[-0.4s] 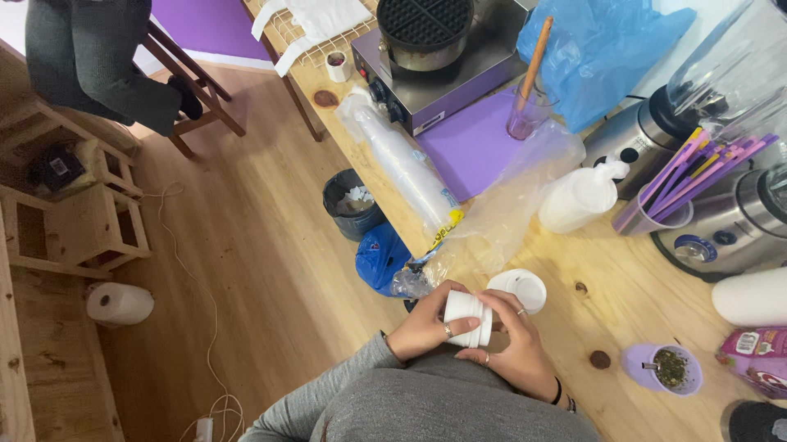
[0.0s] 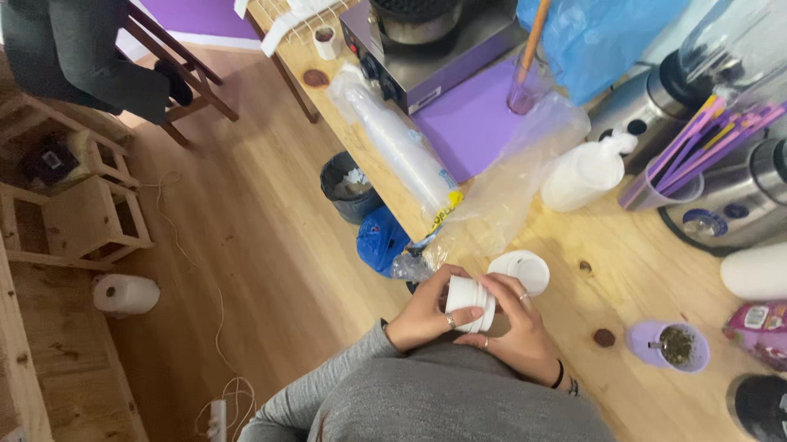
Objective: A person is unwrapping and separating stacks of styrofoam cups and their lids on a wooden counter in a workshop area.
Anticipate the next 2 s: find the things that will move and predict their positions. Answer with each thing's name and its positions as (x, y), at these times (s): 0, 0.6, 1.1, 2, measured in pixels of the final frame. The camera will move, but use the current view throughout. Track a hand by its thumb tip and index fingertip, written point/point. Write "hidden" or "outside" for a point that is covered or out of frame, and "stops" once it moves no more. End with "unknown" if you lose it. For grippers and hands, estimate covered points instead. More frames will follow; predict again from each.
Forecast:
stack of white cup lids: (470, 304) (481, 327) (481, 332) (471, 329)
left hand: (478, 311)/(469, 280) (489, 350)/(494, 301) (488, 332)/(491, 307) (481, 324)/(477, 305)
right hand: (461, 338)/(478, 277) (507, 314)/(503, 305) (496, 316)/(494, 307) (487, 328)/(489, 316)

